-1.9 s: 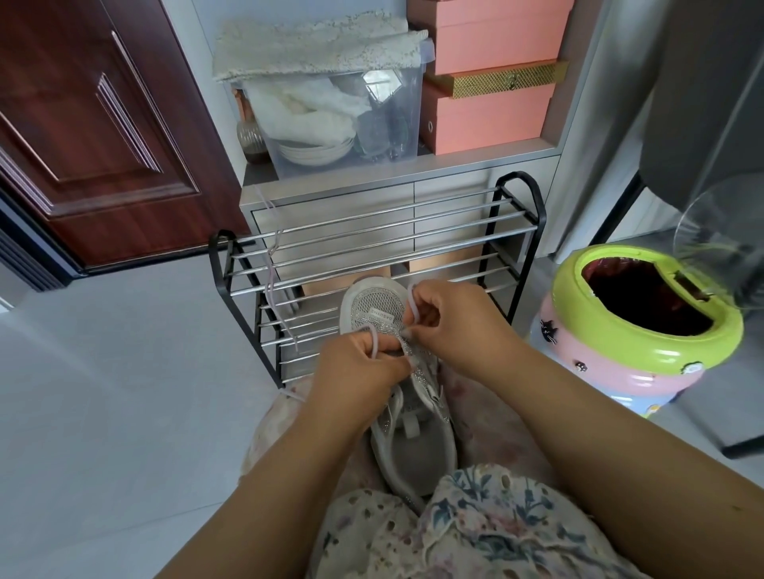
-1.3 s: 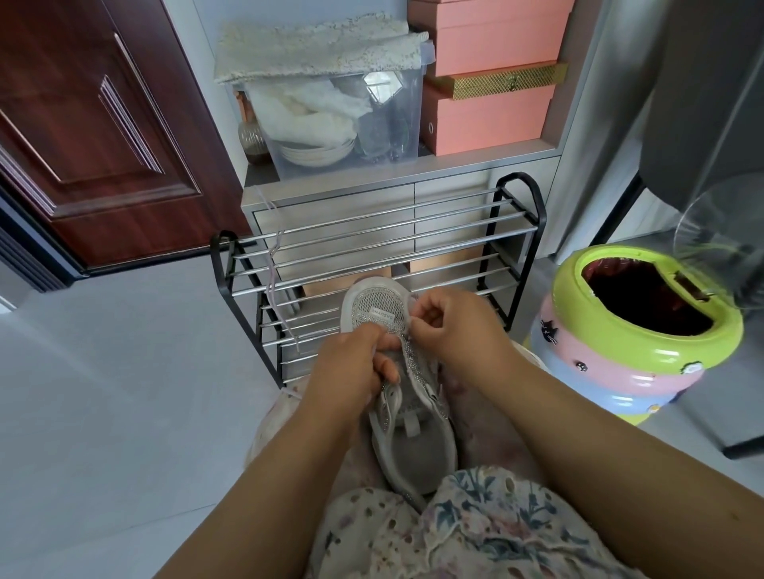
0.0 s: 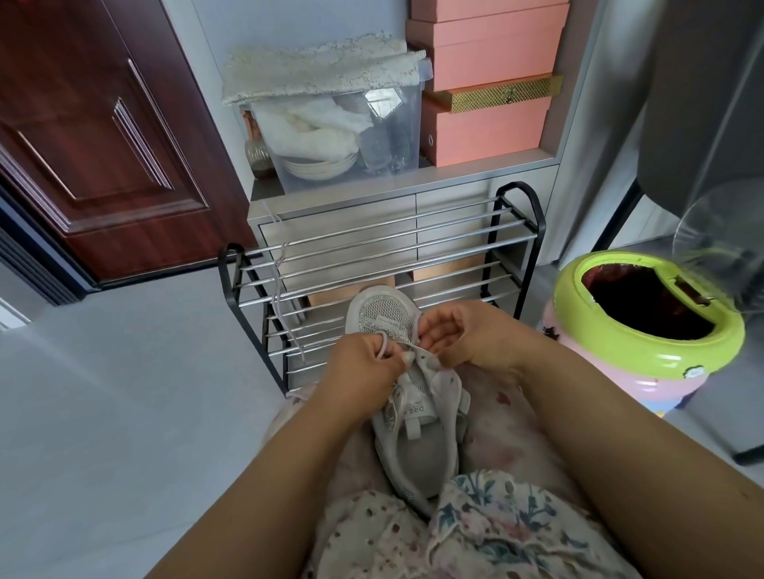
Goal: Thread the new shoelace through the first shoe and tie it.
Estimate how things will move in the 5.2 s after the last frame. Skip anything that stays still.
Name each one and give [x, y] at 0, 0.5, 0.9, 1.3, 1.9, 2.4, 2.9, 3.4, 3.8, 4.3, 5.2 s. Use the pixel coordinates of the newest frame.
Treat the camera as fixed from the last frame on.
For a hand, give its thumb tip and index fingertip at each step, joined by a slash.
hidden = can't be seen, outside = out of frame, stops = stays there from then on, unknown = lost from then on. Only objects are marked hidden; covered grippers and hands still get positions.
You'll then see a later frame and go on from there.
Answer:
pale pink shoelace: [392, 341] [410, 348] [348, 302] [371, 303] [331, 291] [335, 333] [334, 334] [347, 335] [364, 345] [370, 350] [368, 352]
grey mesh sneaker: [411, 396] [410, 399] [401, 396] stops
left hand: [409, 352]/[404, 368] [391, 328]/[404, 353] [296, 218]/[323, 211] [356, 283]/[363, 287] [342, 332]/[348, 328] [353, 344]/[355, 339] [350, 347]/[352, 339] [364, 348]/[357, 357] [398, 358]/[367, 351] [370, 375]/[365, 353] [365, 374]/[364, 356]
right hand: [438, 374]/[416, 340] [436, 364]/[402, 333] [343, 363]/[346, 361] [369, 260]/[365, 281] [370, 265]/[369, 293] [353, 372]/[392, 373] [363, 371]/[382, 366] [392, 352]/[368, 357] [394, 336]/[379, 346] [397, 338]/[378, 348] [389, 366]/[394, 365]

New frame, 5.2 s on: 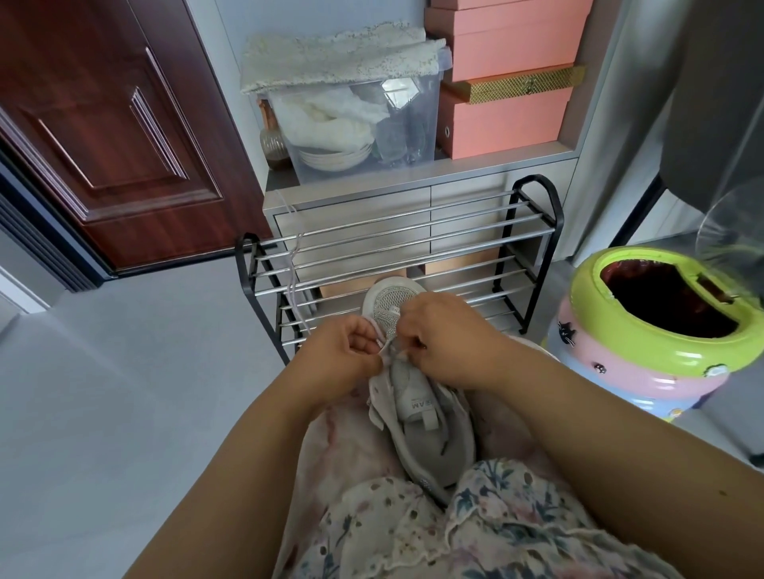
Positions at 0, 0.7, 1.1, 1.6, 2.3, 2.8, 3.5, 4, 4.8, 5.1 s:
pale pink shoelace: [387, 341] [391, 318] [375, 333] [383, 344] [381, 347] [383, 343] [393, 290] [392, 281] [395, 253] [395, 254]
left hand: [383, 363]/[383, 346] [397, 334]/[411, 336] [370, 298]/[401, 316] [375, 301]/[402, 319] [377, 310]/[399, 328] [376, 303]/[398, 312] [381, 254]/[398, 251] [395, 240]/[401, 237] [385, 178]/[390, 183] [400, 194]/[402, 208]
right hand: [408, 355]/[413, 354] [403, 315]/[414, 324] [434, 381]/[407, 379] [457, 379]/[410, 366] [453, 374]/[446, 365] [469, 392]/[463, 382] [388, 265]/[406, 296] [382, 258]/[401, 266] [380, 222]/[387, 245] [375, 228]/[383, 246]

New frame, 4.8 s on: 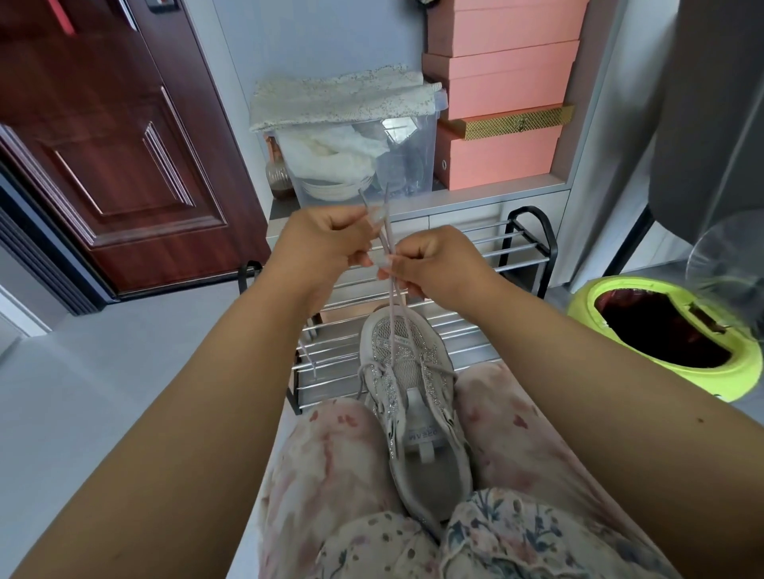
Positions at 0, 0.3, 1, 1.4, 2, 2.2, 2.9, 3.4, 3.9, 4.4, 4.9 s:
pale pink shoelace: [393, 286] [393, 287] [394, 304] [391, 307] [392, 295] [393, 281] [384, 253] [390, 266] [412, 278] [411, 273] [406, 268]
left hand: [383, 217]/[388, 221] [397, 232]/[400, 244] [348, 311]/[352, 364] [355, 341]/[363, 362] [367, 249]/[386, 263] [370, 206]/[400, 226] [350, 132]/[378, 145] [395, 223]/[397, 236] [393, 251]/[403, 240] [402, 231]/[417, 218] [394, 216]/[413, 209]
right hand: [378, 257]/[385, 279] [374, 263]/[381, 279] [380, 280]/[383, 302] [374, 284]/[379, 307] [380, 283]/[384, 305] [384, 283]/[388, 304] [379, 227]/[379, 248] [378, 234]/[380, 255] [411, 240]/[410, 260] [406, 242]/[409, 264] [401, 244]/[402, 267]

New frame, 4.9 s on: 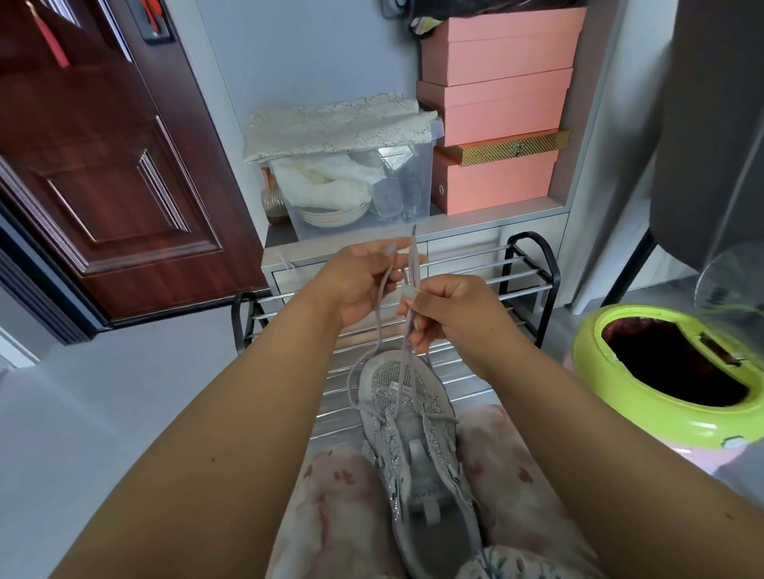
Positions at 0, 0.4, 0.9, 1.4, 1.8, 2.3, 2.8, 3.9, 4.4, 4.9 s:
pale pink shoelace: [407, 313] [408, 293] [397, 277] [392, 255] [388, 269] [391, 285] [396, 273] [399, 341] [388, 312] [367, 313]
left hand: [393, 256]/[413, 248] [393, 254]/[419, 216] [368, 201]/[386, 194] [373, 186]/[385, 212] [385, 220]/[391, 228] [391, 220]/[395, 226] [385, 264]/[420, 319] [393, 305]/[409, 325] [395, 337]/[405, 349] [380, 312]/[381, 313]
right hand: [401, 291]/[404, 317] [402, 295]/[401, 320] [403, 223]/[396, 244] [383, 167]/[382, 185] [389, 195]/[394, 216] [381, 335]/[392, 356] [391, 204]/[385, 222] [389, 351]/[396, 376] [379, 263]/[379, 288] [350, 257]/[361, 292]

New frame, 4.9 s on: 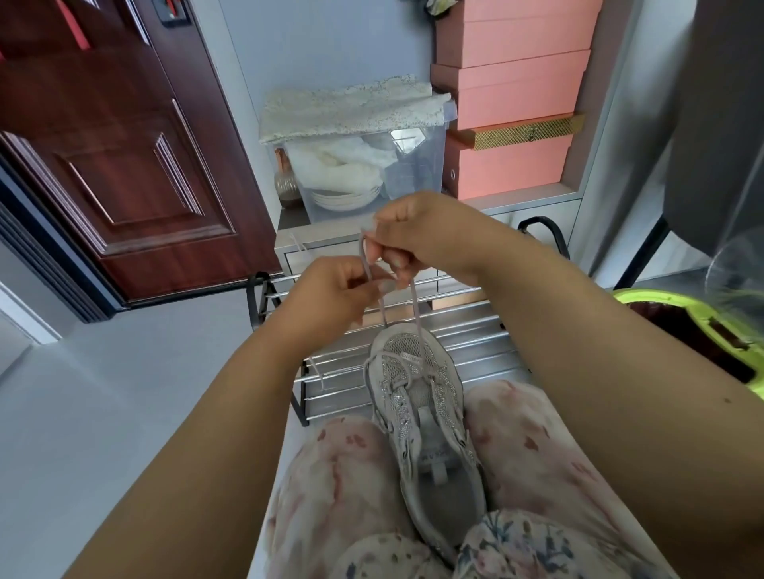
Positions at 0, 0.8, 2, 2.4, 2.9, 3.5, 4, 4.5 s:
pale pink shoelace: [380, 281] [365, 255] [373, 387] [373, 386] [378, 381] [383, 383] [403, 399] [402, 389]
left hand: [392, 281]/[393, 282] [342, 344]/[350, 352] [391, 406]/[392, 405] [395, 399]/[392, 406] [398, 390]/[390, 409] [393, 390]/[393, 409] [342, 356]/[357, 348] [318, 302]/[328, 325]
right hand: [365, 225]/[375, 258] [391, 212]/[389, 241] [409, 410]/[399, 396] [415, 403]/[397, 390] [410, 404]/[396, 396] [408, 402]/[410, 407] [438, 355]/[439, 365] [478, 318]/[479, 332]

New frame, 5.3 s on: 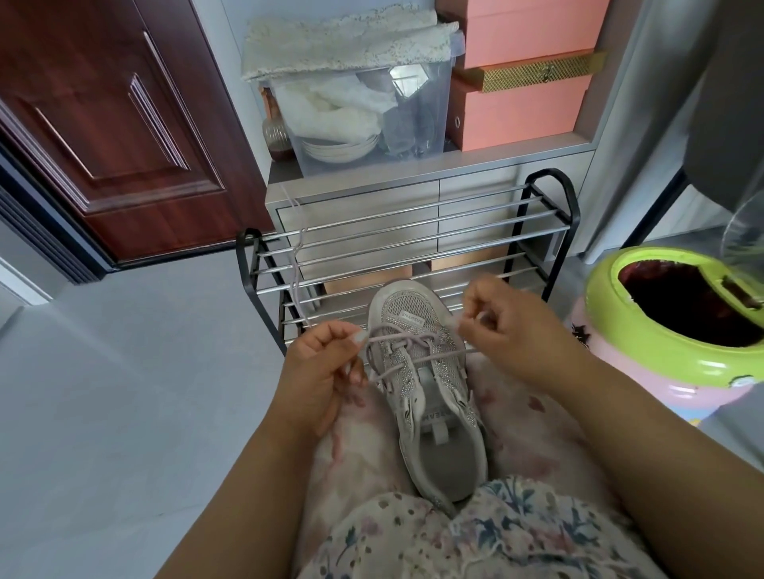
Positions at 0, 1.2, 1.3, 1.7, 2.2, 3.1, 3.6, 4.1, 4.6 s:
pale pink shoelace: [408, 349] [415, 360] [417, 363] [430, 374] [453, 386] [417, 267] [473, 318] [459, 322] [468, 333]
left hand: [370, 340]/[363, 338] [388, 378]/[382, 378] [388, 370]/[383, 373] [408, 316]/[397, 344] [451, 292]/[452, 301] [369, 178]/[394, 177] [472, 298]/[466, 326] [434, 344]/[407, 383] [444, 382]/[452, 368]
right hand: [450, 318]/[472, 323] [455, 369]/[481, 375] [454, 374]/[479, 376] [463, 394]/[471, 397] [434, 327]/[418, 296] [532, 240]/[521, 262] [469, 261]/[461, 286] [445, 334]/[449, 329] [452, 354]/[461, 345]

